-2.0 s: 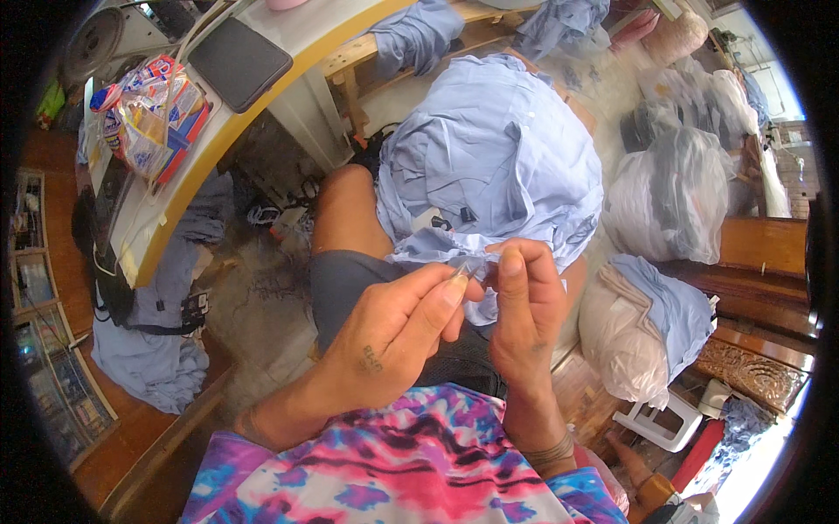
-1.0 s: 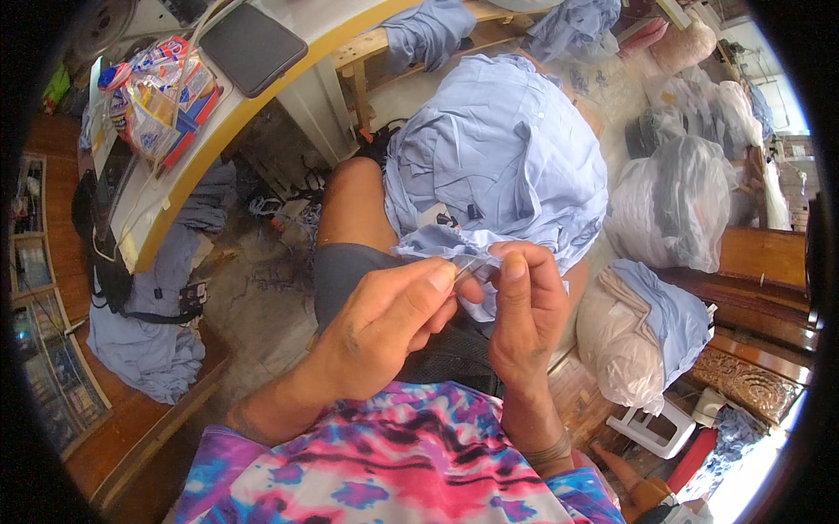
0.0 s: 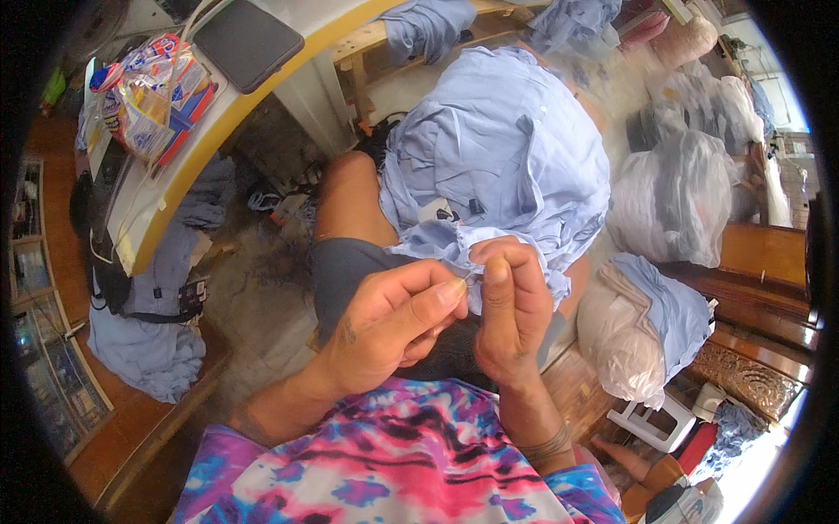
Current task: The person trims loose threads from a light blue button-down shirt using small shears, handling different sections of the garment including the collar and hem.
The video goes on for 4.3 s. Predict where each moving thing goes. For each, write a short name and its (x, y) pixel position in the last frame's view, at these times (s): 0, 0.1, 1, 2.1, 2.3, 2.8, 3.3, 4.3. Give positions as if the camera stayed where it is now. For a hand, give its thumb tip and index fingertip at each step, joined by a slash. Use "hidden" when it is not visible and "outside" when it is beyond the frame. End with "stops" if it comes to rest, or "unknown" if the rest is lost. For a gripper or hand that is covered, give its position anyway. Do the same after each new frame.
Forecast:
red-handled thread snips: (464, 279) (467, 282) (443, 258) (481, 282) (488, 286) (491, 286) (486, 284) (479, 285)
light blue button-down shirt: (489, 236) (491, 236) (514, 249) (510, 248) (503, 247) (495, 247) (491, 247) (484, 251)
left hand: (446, 284)/(459, 312) (448, 281)/(461, 308) (484, 281)/(469, 282) (455, 271)/(473, 282) (473, 286)/(497, 317) (478, 289)/(502, 319) (472, 288)/(495, 320) (460, 288)/(490, 317)
right hand: (495, 262)/(480, 262) (493, 263)/(477, 263) (531, 283)/(515, 277) (534, 260)/(526, 254) (539, 262)/(528, 256) (542, 274)/(529, 262) (537, 276)/(525, 265) (527, 278)/(519, 269)

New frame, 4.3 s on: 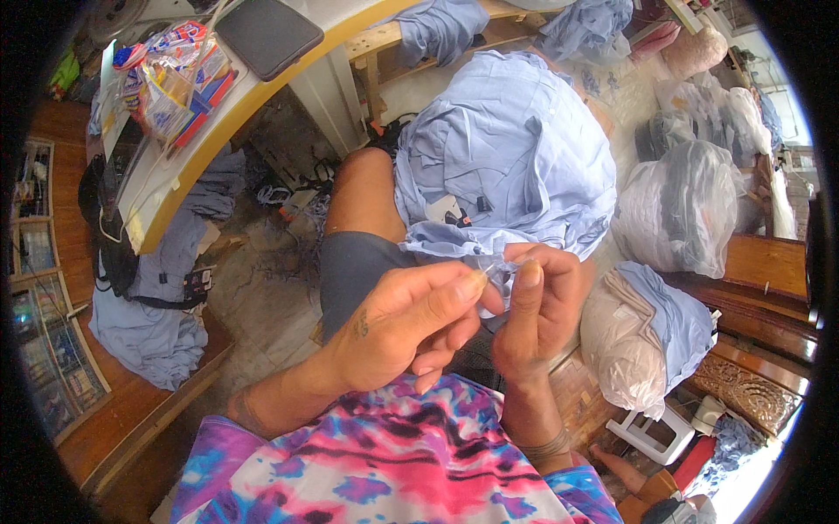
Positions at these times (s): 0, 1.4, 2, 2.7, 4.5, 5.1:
red-handled thread snips: (484, 272) (492, 273) (502, 277) (557, 271) (515, 273) (484, 309)
light blue button-down shirt: (490, 240) (539, 255) (541, 260) (574, 261) (535, 252) (537, 270)
left hand: (466, 273)/(494, 307) (540, 296)/(533, 278) (539, 294)/(532, 290) (581, 289)/(573, 299) (543, 291)/(527, 303) (517, 323)/(501, 330)
right hand: (531, 268)/(523, 260) (581, 296)/(572, 293) (588, 302)/(579, 294) (538, 302)/(555, 288) (560, 285)/(550, 285) (619, 305)/(606, 302)

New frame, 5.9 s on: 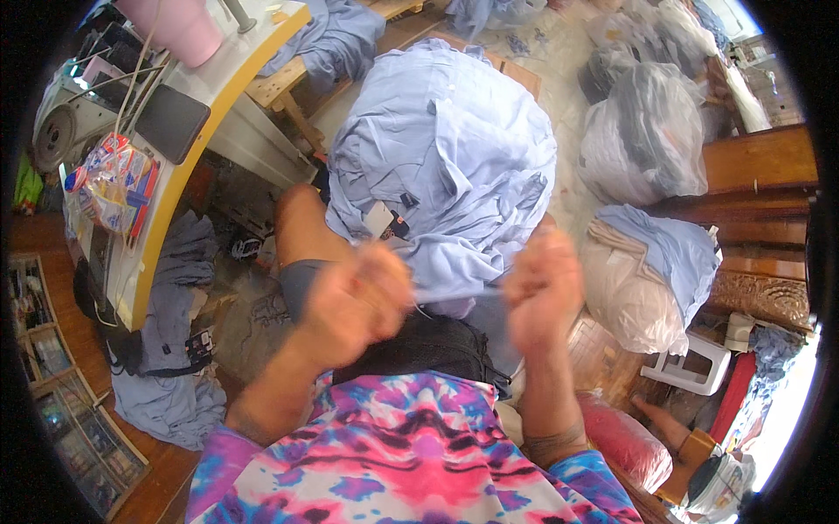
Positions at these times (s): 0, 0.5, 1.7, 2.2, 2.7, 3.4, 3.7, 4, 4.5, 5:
red-handled thread snips: (364, 269) (291, 251) (201, 283) (181, 302) (178, 311) (296, 305) (371, 298) (326, 265) (257, 215) (201, 254)
light blue button-down shirt: (452, 259) (442, 257) (429, 260) (414, 257) (429, 254) (431, 262) (431, 262) (428, 257) (450, 241) (436, 257)
thin light blue fabric strip: (456, 292) (443, 278) (374, 283) (365, 276) (376, 267) (373, 296) (408, 291) (386, 256) (389, 182) (282, 290)
left hand: (363, 243)/(364, 268) (311, 251)/(308, 275) (210, 280)/(219, 299) (187, 296)/(197, 310) (179, 305)/(185, 309) (332, 298)/(327, 283) (391, 306)/(381, 297) (350, 262)/(365, 273) (292, 198)/(312, 229) (224, 243)/(231, 263)
right hand: (571, 229)/(561, 243) (592, 222)/(583, 233) (524, 223)/(551, 248) (553, 190)/(580, 219) (619, 176)/(633, 205) (492, 285)/(494, 250) (470, 286)/(470, 274) (465, 187)/(437, 221) (515, 37)/(509, 77) (604, 53)/(602, 82)

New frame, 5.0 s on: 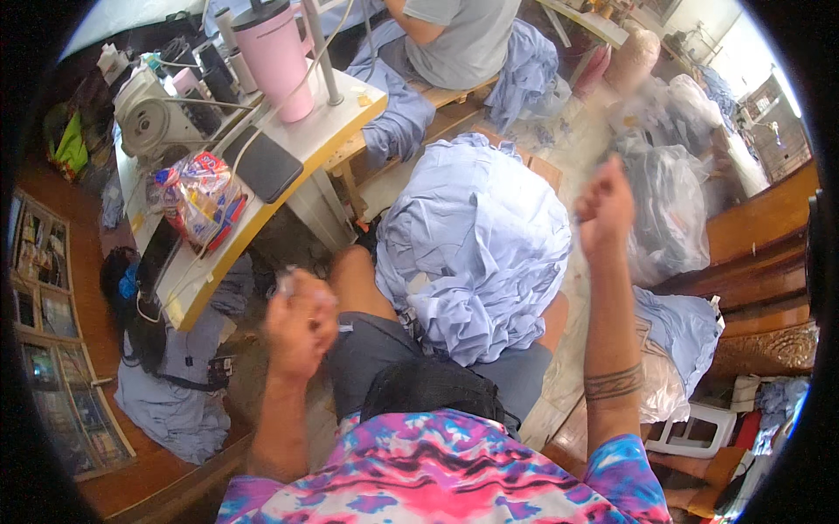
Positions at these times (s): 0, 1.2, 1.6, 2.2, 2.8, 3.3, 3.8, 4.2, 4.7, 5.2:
red-handled thread snips: (287, 282) hidden (455, 239) (380, 199) (355, 141) (382, 246) (469, 228) (528, 217) (552, 190) (456, 245)
light blue button-down shirt: (475, 314) (512, 259) (513, 281) (565, 276) (637, 263) (487, 271) (486, 286) (505, 294) (551, 302) (516, 98)
thin light blue fabric strip: (343, 327) (367, 313) stops
left hand: (310, 278)/(310, 295) (341, 249)/(338, 271) (481, 240)/(470, 232) (438, 220)/(421, 217) (416, 143)/(404, 144) (405, 249)/(398, 241) (515, 240)/(514, 230) (531, 235)/(532, 227) (576, 212)/(566, 206) (388, 229)/(384, 226)
right hand: (608, 160)/(605, 185) (529, 272)/(529, 273) (560, 256)/(551, 263) (614, 261)/(604, 254) (693, 211)/(680, 208) (514, 295)/(524, 302) (504, 313)/(501, 320) (573, 325)/(561, 328) (563, 344)/(595, 312) (572, 41)/(557, 27)

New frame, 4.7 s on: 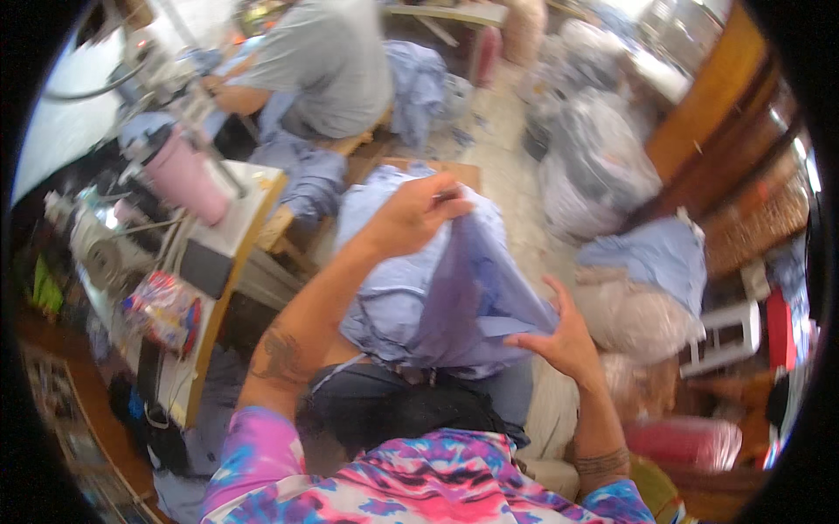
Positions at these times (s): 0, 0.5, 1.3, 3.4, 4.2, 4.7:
red-handled thread snips: (443, 198) (385, 281) (330, 361) hidden (230, 320) (302, 364)
light blue button-down shirt: (472, 301) (280, 106) (280, 146) (285, 232) stops
light blue button-down shirt: (391, 269) (391, 269) (391, 269) (382, 252) (347, 298) (377, 371)
left hand: (472, 208)/(463, 206) (319, 289)/(315, 288) (336, 348)/(336, 355) (386, 360)/(380, 357) (253, 298)/(227, 251) (327, 371)/(313, 332)
right hand: (520, 329)/(542, 287) (407, 55)/(394, 48) (250, 124)/(255, 120) outside outside (289, 340)/(293, 357)

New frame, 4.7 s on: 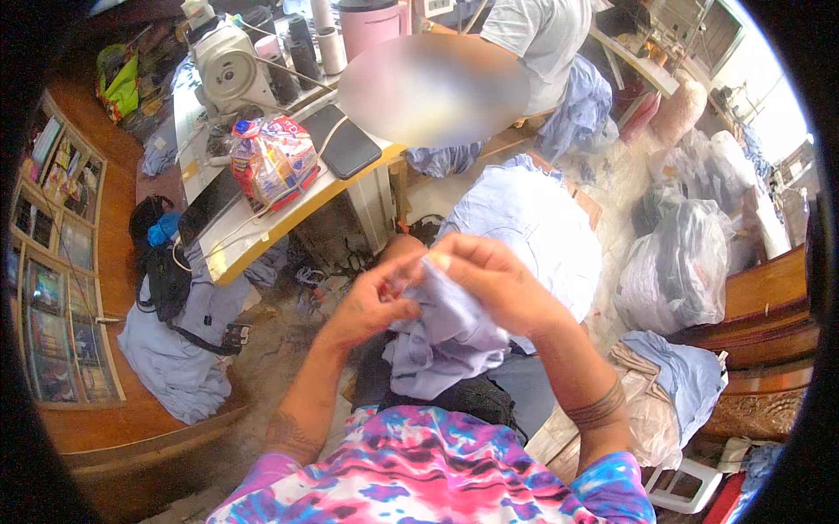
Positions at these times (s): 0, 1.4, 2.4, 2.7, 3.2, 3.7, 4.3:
red-handled thread snips: (396, 286) (390, 299) (439, 324) (439, 326) (419, 328) (422, 317) (335, 305)
light blue button-down shirt: (443, 330) (420, 319) (420, 292) (420, 291) (412, 291) (416, 288) (409, 319)
left hand: (423, 305)/(422, 261) (419, 303)/(415, 302) (449, 314)/(459, 301) (448, 312)/(455, 300) (436, 316)/(437, 302) (436, 311)/(440, 296) (346, 308)/(341, 296)
right hand: (437, 257)/(423, 275) (447, 298)/(443, 285) (465, 322)/(461, 304) (462, 321)/(460, 304) (453, 321)/(449, 304) (454, 317)/(453, 300) (455, 323)/(459, 311)

